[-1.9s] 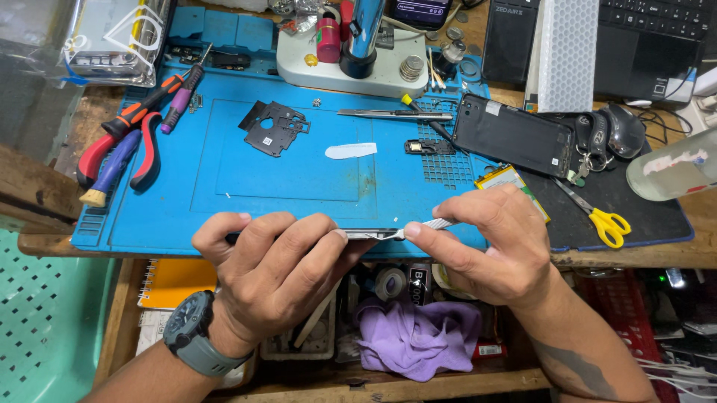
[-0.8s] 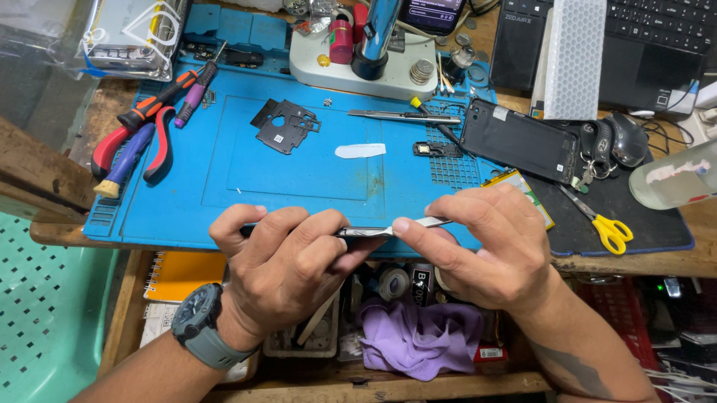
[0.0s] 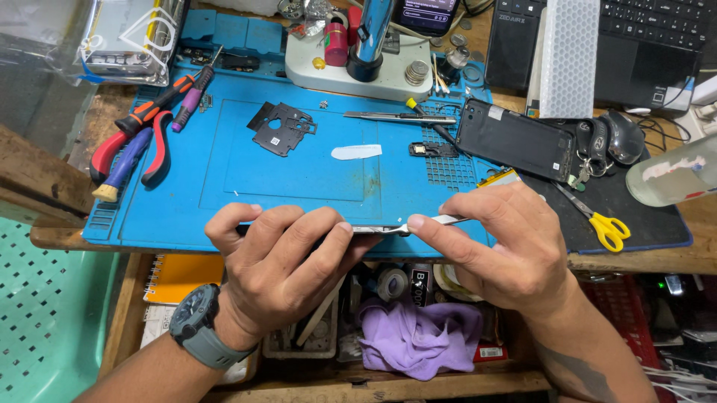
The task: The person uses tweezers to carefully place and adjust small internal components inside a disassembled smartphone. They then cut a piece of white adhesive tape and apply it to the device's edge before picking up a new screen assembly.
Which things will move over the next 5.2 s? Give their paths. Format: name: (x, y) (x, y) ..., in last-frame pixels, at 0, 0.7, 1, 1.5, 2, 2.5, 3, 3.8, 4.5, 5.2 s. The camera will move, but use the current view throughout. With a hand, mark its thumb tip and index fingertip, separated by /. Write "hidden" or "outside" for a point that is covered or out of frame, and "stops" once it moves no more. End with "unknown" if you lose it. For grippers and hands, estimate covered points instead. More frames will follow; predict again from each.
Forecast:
disassembled smartphone body: (341, 229) (338, 227) (334, 229) (331, 224) (350, 148) (391, 163) (418, 234) (390, 230) (396, 229) (396, 227)
curved metal tweezers: (437, 222) (451, 218) (408, 270) (458, 240) (484, 171) (484, 171) (484, 171) (484, 171) (484, 171) hidden
left hand: (360, 245)/(347, 234) (358, 244)/(351, 229) (357, 236)/(350, 226) (361, 231)/(350, 215) (348, 140)/(326, 155) (391, 159)/(375, 132) (351, 239)/(364, 218) (360, 240)/(372, 225) (359, 236)/(373, 225) (371, 236)/(376, 219)
right hand: (437, 231)/(413, 222) (455, 224)/(429, 216) (397, 274)/(391, 235) (428, 222)/(436, 193) (435, 209)/(455, 145) (418, 184)/(398, 154) (419, 209)/(386, 196) (420, 235)/(411, 232) (425, 236)/(422, 233) (426, 229)/(425, 228)

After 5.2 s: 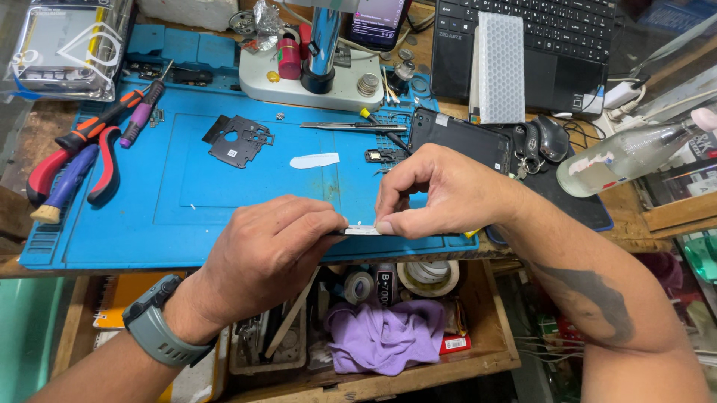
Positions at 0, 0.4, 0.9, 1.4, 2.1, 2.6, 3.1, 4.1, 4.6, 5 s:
disassembled smartphone body: (358, 231) (358, 231) (358, 230) (356, 227) (356, 228) (355, 227) (354, 229) (346, 227) stops
right hand: (387, 231)/(386, 230) (386, 230)/(387, 230) (387, 229)/(386, 228) (377, 227)/(375, 226) (377, 227)/(378, 228) (377, 227)/(377, 226) (373, 225)/(371, 225) (366, 225)/(364, 222) stops

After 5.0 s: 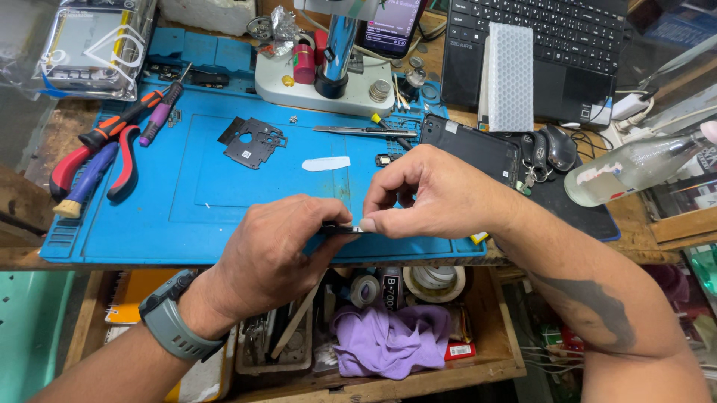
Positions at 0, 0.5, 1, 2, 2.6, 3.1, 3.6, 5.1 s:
disassembled smartphone body: (352, 229) (352, 230) (351, 231) (344, 203) (360, 192) (333, 201) (314, 211) (305, 208)
left hand: (348, 240)/(344, 218) (348, 240)/(343, 218) (346, 241)/(341, 220) (344, 228)/(355, 201) (361, 239)/(347, 148) (333, 241)/(355, 175) (312, 243)/(345, 193) unknown
right hand: (371, 229)/(373, 228) (371, 229)/(373, 228) (368, 232)/(369, 230) (376, 291)/(377, 241) (376, 219)/(362, 188) (472, 134)/(496, 112) (503, 87)/(528, 72) (597, 266)/(591, 232)

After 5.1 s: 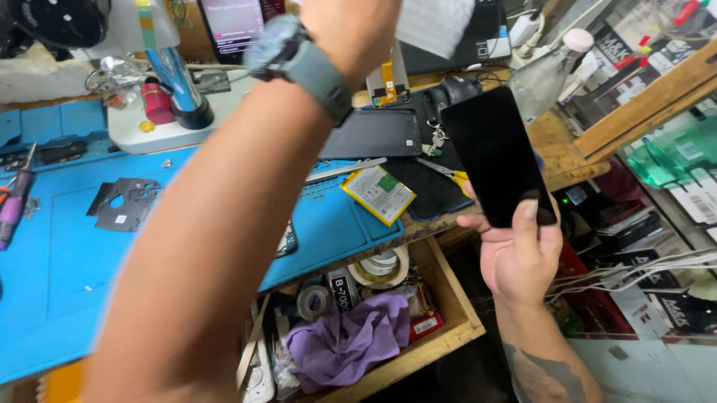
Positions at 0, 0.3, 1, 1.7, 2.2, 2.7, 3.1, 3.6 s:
disassembled smartphone body: (285, 240) (285, 240) (285, 240) (285, 240) (245, 234) (242, 232) (245, 230) (241, 246)
new screen assembly with orange flex cable: (497, 159) (445, 203) (307, 198) (337, 242) (469, 124) (464, 125) (460, 128) (410, 125)
right hand: (530, 202)/(517, 170) (464, 220)/(454, 232) (389, 210)/(372, 119) (369, 274)/(294, 186) (538, 134)/(436, 94) (528, 132)/(430, 95) (523, 132)/(424, 98) (436, 99)/(388, 106)

